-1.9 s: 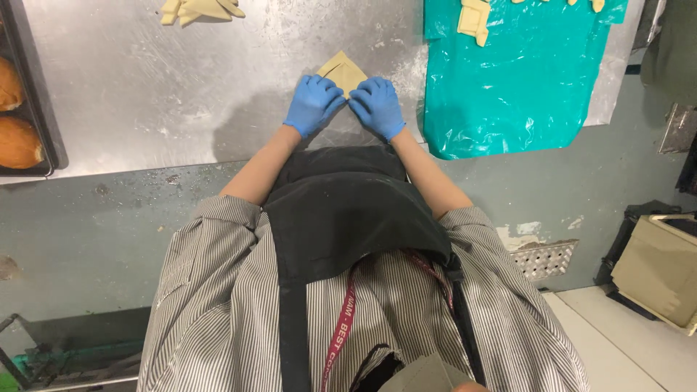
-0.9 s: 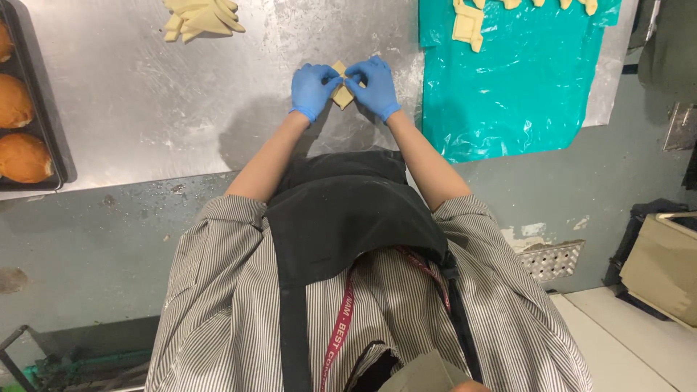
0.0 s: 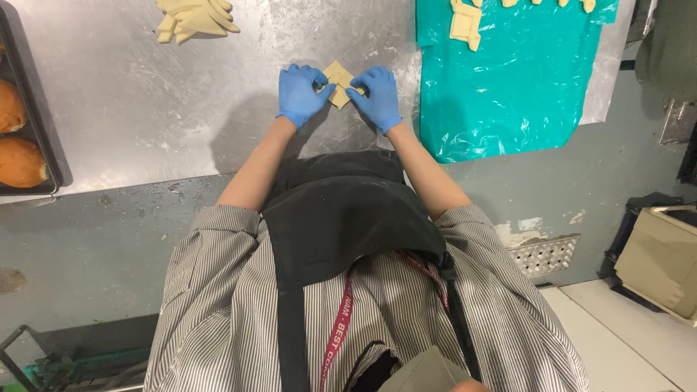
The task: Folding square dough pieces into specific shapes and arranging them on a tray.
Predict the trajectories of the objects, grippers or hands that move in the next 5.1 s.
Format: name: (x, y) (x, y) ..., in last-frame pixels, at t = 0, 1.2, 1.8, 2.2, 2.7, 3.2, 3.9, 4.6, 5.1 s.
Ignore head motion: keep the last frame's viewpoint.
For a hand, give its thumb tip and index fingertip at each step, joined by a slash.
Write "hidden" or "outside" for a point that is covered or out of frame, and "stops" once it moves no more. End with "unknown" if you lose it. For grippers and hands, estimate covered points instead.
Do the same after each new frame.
left hand: (332, 87)/(324, 85) (338, 90)/(337, 80) (332, 72)/(330, 66) (331, 83)/(330, 78) (331, 107)/(332, 98) (332, 119)/(339, 102) (336, 120)/(334, 96) (336, 124)/(337, 94) (335, 80)/(328, 69)
right hand: (347, 91)/(354, 84) (338, 68)/(340, 58) (343, 76)/(346, 65) (351, 81)/(349, 72) (351, 108)/(346, 99) (351, 113)/(348, 101) (348, 119)/(345, 98) (347, 122)/(347, 90) (368, 89)/(379, 61)

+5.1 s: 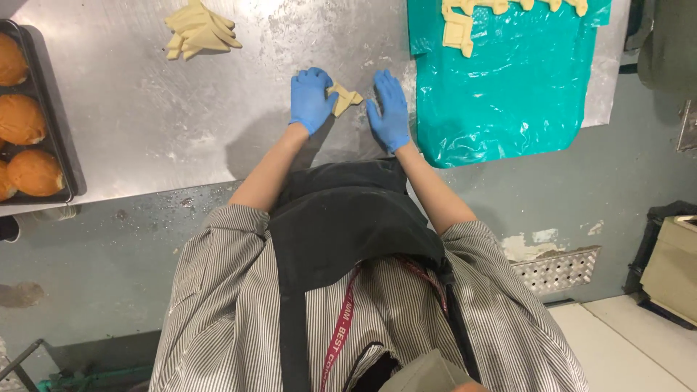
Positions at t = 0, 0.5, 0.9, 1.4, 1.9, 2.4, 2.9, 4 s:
pale yellow dough piece: (343, 98) (334, 95) (382, 56) (402, 28) (421, 28) (418, 0) stops
pale yellow dough piece: (204, 38) (204, 38) (204, 38) (204, 38) (204, 38) (204, 38) (158, 37) (311, 68)
left hand: (337, 93)/(329, 82) (336, 101)/(331, 89) (347, 72)/(339, 42) (300, 101)/(297, 88) (296, 105)/(294, 95) (184, 66)/(173, 56) (216, 44)/(201, 18) (326, 84)/(324, 74)
right hand: (368, 100)/(377, 73) (336, 107)/(336, 98) (381, 71)/(381, 61) (403, 49)/(415, 30) (428, 41)/(440, 29) (395, 66)/(413, 39) (360, 92)/(367, 66) (333, 89)/(334, 70)

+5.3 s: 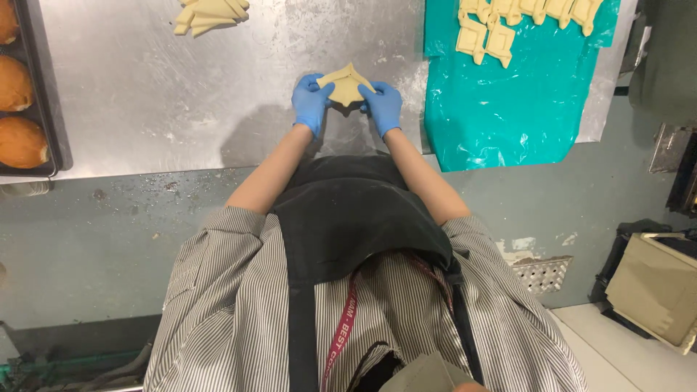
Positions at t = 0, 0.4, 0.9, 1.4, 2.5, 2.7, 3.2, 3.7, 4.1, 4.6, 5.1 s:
pale yellow dough piece: (346, 86) (348, 84) (351, 79) (352, 80) (361, 90) (361, 90) (359, 92) (365, 92) stops
left hand: (332, 83)/(326, 76) (341, 81)/(332, 77) (338, 72)/(333, 68) (345, 73)/(339, 67) (337, 110)/(338, 103) (338, 120)/(343, 106) (339, 127)/(345, 114) (343, 122)/(340, 113) (341, 120)/(338, 117) (349, 91)/(346, 84) (344, 80)/(341, 80)
right hand: (360, 85)/(363, 86) (352, 82)/(357, 74) (349, 77)/(355, 67) (348, 73)/(355, 70) (356, 115)/(351, 104) (355, 120)/(349, 107) (352, 123)/(348, 109) (347, 121)/(349, 114) (349, 124)/(350, 117) (352, 89)/(354, 75) (354, 80)/(356, 70)

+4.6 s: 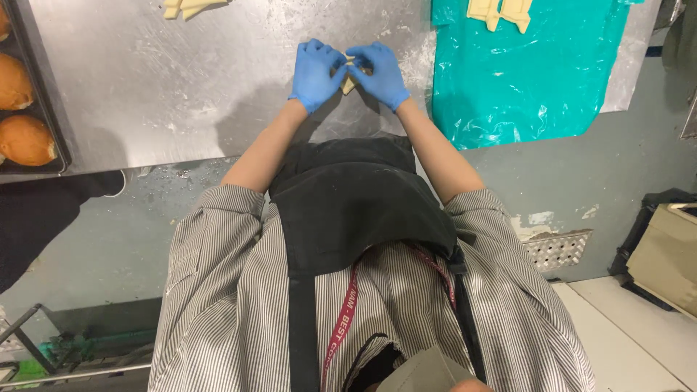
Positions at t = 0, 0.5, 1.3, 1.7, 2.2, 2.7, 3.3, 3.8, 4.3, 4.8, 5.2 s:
left hand: (346, 69)/(342, 63) (342, 57)/(338, 58) (340, 96)/(339, 83) (339, 98)/(340, 82) (338, 96)/(338, 82) (345, 56)/(336, 57) (347, 85)/(352, 75) (356, 88)/(357, 66) (329, 80)/(329, 71) (334, 73)/(331, 52) (350, 64)/(340, 48)
right hand: (349, 67)/(350, 52) (352, 57)/(353, 46) (344, 72)/(351, 59) (344, 63)/(347, 48) (351, 63)/(350, 43) (348, 63)/(351, 43) (367, 70)/(373, 71) (362, 74)/(369, 70) (344, 85)/(337, 66) (362, 73)/(369, 52) (362, 68)/(366, 62)

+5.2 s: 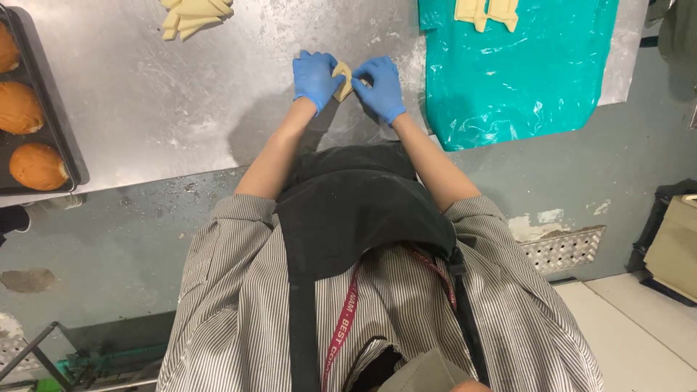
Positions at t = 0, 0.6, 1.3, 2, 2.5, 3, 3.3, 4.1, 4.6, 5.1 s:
pale yellow dough piece: (342, 82) (341, 85) (428, 34) (424, 33) (424, 31) (416, 24) (414, 25) (432, 25) stops
pale yellow dough piece: hidden hidden hidden hidden hidden hidden hidden (162, 26) (162, 26) (131, 20)
left hand: (342, 77)/(331, 61) (337, 77)/(342, 68) (268, 75)/(265, 79) (273, 93)/(265, 89) (277, 94)/(269, 88) (279, 94)/(273, 87) (280, 95)/(273, 87) (170, 33)/(133, 8) (165, 34)/(161, 37) (145, 11)/(143, 19)
right hand: (353, 80)/(357, 74) (346, 90)/(345, 76) (432, 32)/(435, 21) (429, 36)/(444, 23) (428, 30)/(440, 16) (418, 11)/(430, 5) (415, 17)/(428, 8) (355, 77)/(360, 62) (335, 75)/(338, 59) (341, 81)/(343, 65)

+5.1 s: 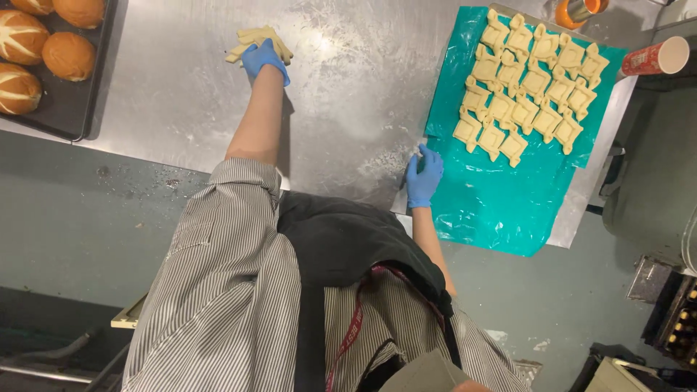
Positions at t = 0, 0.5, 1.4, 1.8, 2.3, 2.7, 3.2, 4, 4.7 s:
pale yellow dough piece: (259, 44) (263, 53) (369, 128) (376, 135) (382, 132) (384, 135) (384, 141) (384, 143) (384, 147)
left hand: (265, 40)/(258, 44) (266, 36)/(266, 40) (354, 117)/(362, 109) (366, 126)/(363, 120) (371, 123)/(365, 117) (370, 127)/(368, 123) (379, 131)/(376, 127) stops
right hand: (414, 156)/(421, 145) (408, 158)/(413, 147) (379, 128)/(380, 120) (381, 132)/(380, 131) (391, 129)/(395, 131) (390, 136)/(401, 129) (384, 137)/(390, 134) stops

